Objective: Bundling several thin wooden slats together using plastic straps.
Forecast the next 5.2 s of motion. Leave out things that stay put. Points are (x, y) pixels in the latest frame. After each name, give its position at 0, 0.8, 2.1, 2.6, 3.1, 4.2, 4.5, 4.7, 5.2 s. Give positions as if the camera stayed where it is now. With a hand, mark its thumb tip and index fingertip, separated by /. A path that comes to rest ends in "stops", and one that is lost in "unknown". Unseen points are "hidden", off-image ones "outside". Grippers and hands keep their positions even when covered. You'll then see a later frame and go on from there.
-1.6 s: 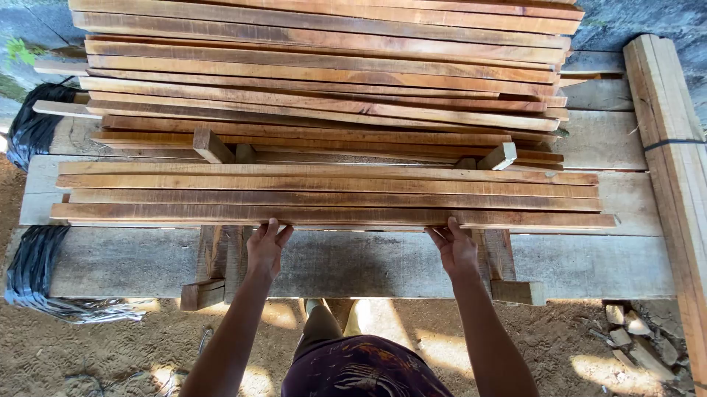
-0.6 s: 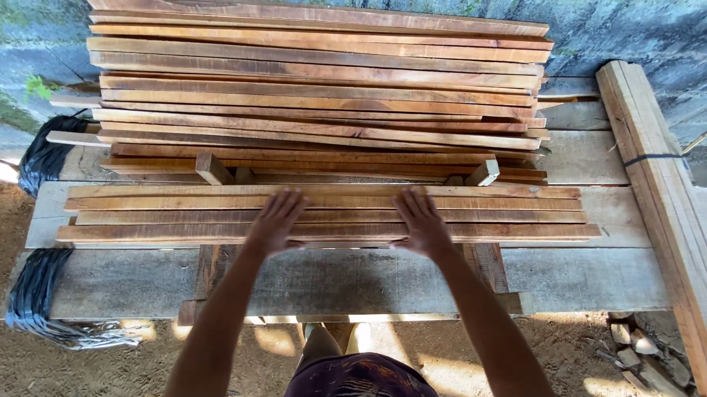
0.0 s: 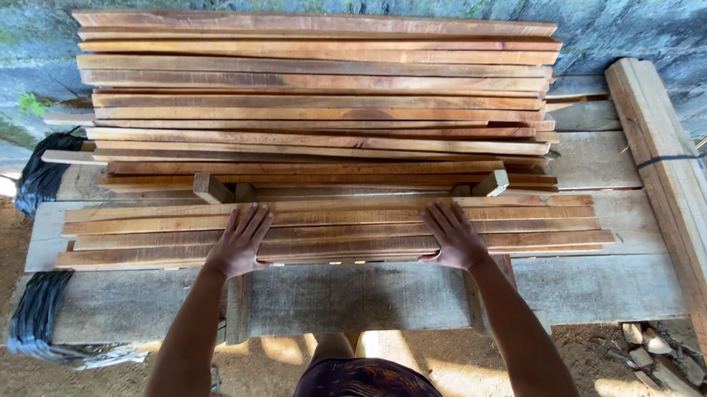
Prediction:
small stack of thin wooden slats: (335, 232) (339, 228) (332, 227) (334, 230) (339, 229) (318, 229) (314, 232) (329, 230) (329, 229)
left hand: (267, 263)/(273, 215) (275, 259)/(273, 205) (422, 258)/(431, 207) (468, 253)/(459, 202) (472, 254)/(480, 203) (348, 262)/(355, 208) (322, 262)/(325, 212) (332, 259)/(334, 211) (334, 260)/(337, 212)
right hand: (419, 256)/(419, 213) (420, 261)/(423, 207) (531, 256)/(528, 198) (529, 254)/(527, 199) (510, 255)/(516, 198) (489, 256)/(502, 200) (429, 262)/(438, 205) (394, 267)/(397, 207) (386, 259)/(388, 205)

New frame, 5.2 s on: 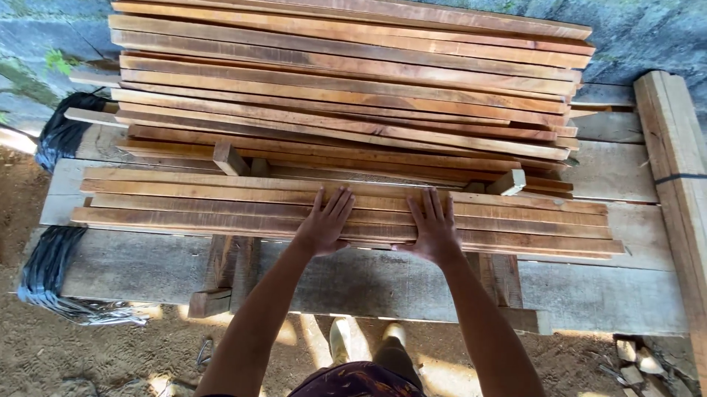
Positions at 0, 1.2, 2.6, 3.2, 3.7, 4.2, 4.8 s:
left hand: (346, 244)/(354, 197) (293, 243)/(305, 198) (207, 234)/(211, 185) (150, 230)/(126, 200) (123, 229)/(94, 208) (134, 232)/(109, 204) (113, 229)/(84, 197)
right hand: (398, 250)/(406, 196) (385, 251)/(404, 194) (279, 239)/(277, 186) (282, 237)/(280, 198) (286, 227)/(285, 208) (305, 229)/(305, 213) (300, 228)/(300, 211)

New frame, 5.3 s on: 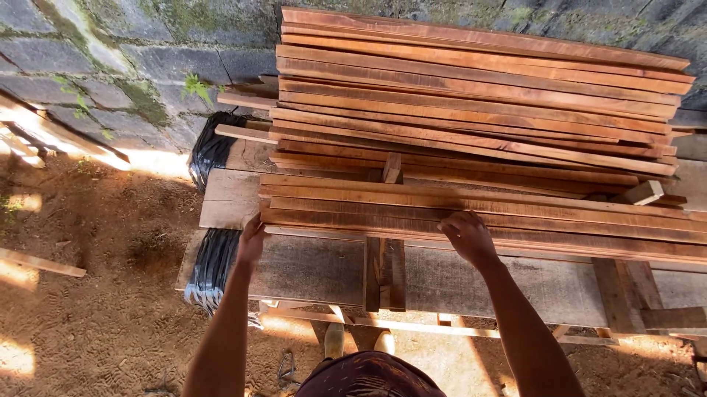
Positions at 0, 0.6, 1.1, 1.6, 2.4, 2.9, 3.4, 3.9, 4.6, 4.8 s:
left hand: (267, 223)/(261, 209) (249, 207)/(254, 199) (250, 208)/(256, 200) (257, 206)/(256, 198) (258, 206)/(263, 201) (262, 205)/(269, 204) (274, 209)/(278, 208) (276, 203)/(277, 206) (271, 187)/(272, 190) (265, 191)/(274, 192)
right hand: (441, 226)/(441, 222) (439, 221)/(434, 208) (441, 223)/(441, 210) (443, 223)/(441, 210) (443, 227)/(450, 210) (445, 227)/(452, 212) (444, 226)/(452, 211) (443, 225)/(450, 210) (431, 221)/(433, 202) (434, 222)/(435, 203)

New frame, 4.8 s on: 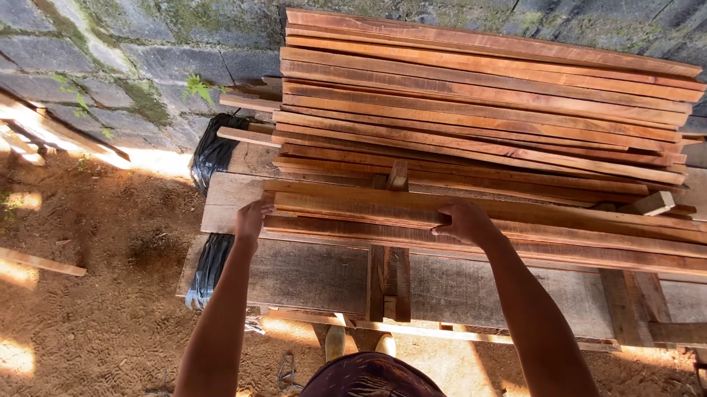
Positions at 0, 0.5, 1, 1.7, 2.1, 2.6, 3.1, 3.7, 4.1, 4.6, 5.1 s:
left hand: (265, 201)/(274, 202) (296, 214)/(283, 214) (289, 218)/(287, 221) (275, 209)/(271, 216) (278, 209)/(272, 215) (274, 212)/(273, 215) (249, 212)/(267, 204) (261, 218)/(264, 212) stops
right hand: (437, 233)/(438, 213) (451, 235)/(452, 215) (450, 237)/(452, 215) (448, 235)/(452, 214) (447, 235)/(449, 214) (444, 237)/(445, 217) (434, 232)/(436, 212) (423, 234)/(425, 216) (424, 230)/(424, 211) (422, 230)/(421, 213) (422, 230)/(418, 215)

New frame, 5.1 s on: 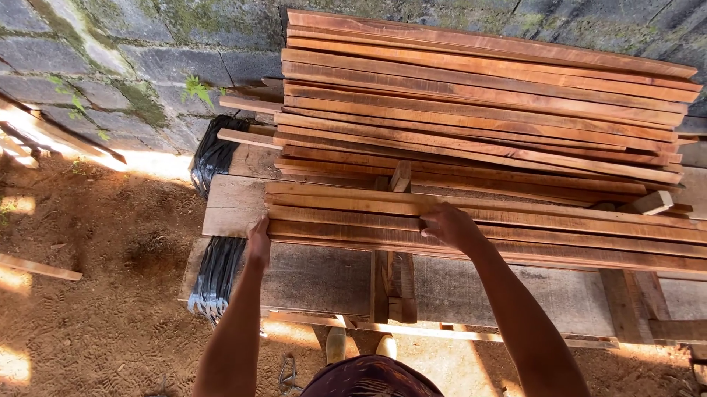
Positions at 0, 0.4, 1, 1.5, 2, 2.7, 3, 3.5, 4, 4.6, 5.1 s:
left hand: (265, 216)/(268, 212) (270, 216)/(269, 208) (269, 193)/(273, 188) (298, 204)/(288, 209) (302, 198)/(290, 208) (292, 190)/(283, 201) (294, 192)/(289, 206) (296, 193)/(295, 204) (266, 217)/(275, 221) (263, 202)/(274, 211) (265, 205)/(270, 217)
right hand: (425, 233)/(421, 218) (428, 233)/(424, 224) (408, 215)/(404, 198) (439, 224)/(438, 208) (446, 223)/(448, 208) (436, 221)/(434, 202) (437, 222)/(436, 205) (439, 224)/(442, 211) (420, 223)/(421, 207) (407, 225)/(409, 207) (409, 221)/(406, 209)

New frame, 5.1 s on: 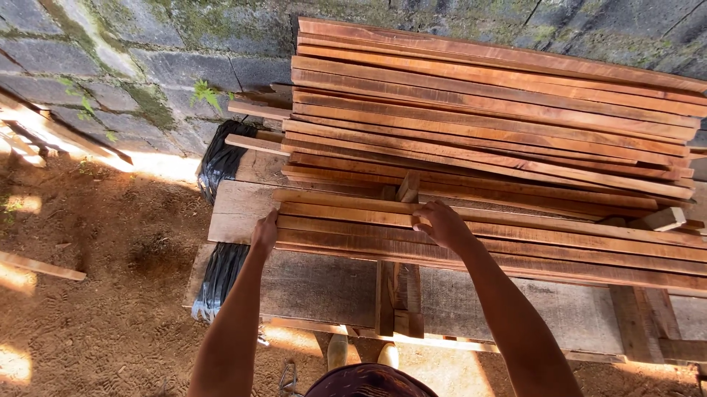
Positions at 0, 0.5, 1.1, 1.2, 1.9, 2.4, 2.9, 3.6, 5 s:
small stack of thin wooden slats: (521, 247) (519, 246) (526, 244) (524, 244) (516, 244) (515, 241) (523, 244) (521, 244) (503, 249)
left hand: (276, 208)/(280, 220) (279, 207)/(279, 207) (279, 191)/(280, 181) (280, 188)/(279, 182) (283, 189)/(292, 197) (296, 193)/(296, 194) (281, 185)/(291, 185) (314, 204)/(317, 184) (398, 267)/(419, 223)
right hand: (418, 228)/(415, 216) (418, 225)/(413, 216) (425, 211)/(423, 197) (430, 215)/(430, 201) (436, 217)/(434, 204) (437, 216)/(435, 203) (433, 216)/(431, 202) (431, 226)/(440, 202) (417, 270)/(423, 220)

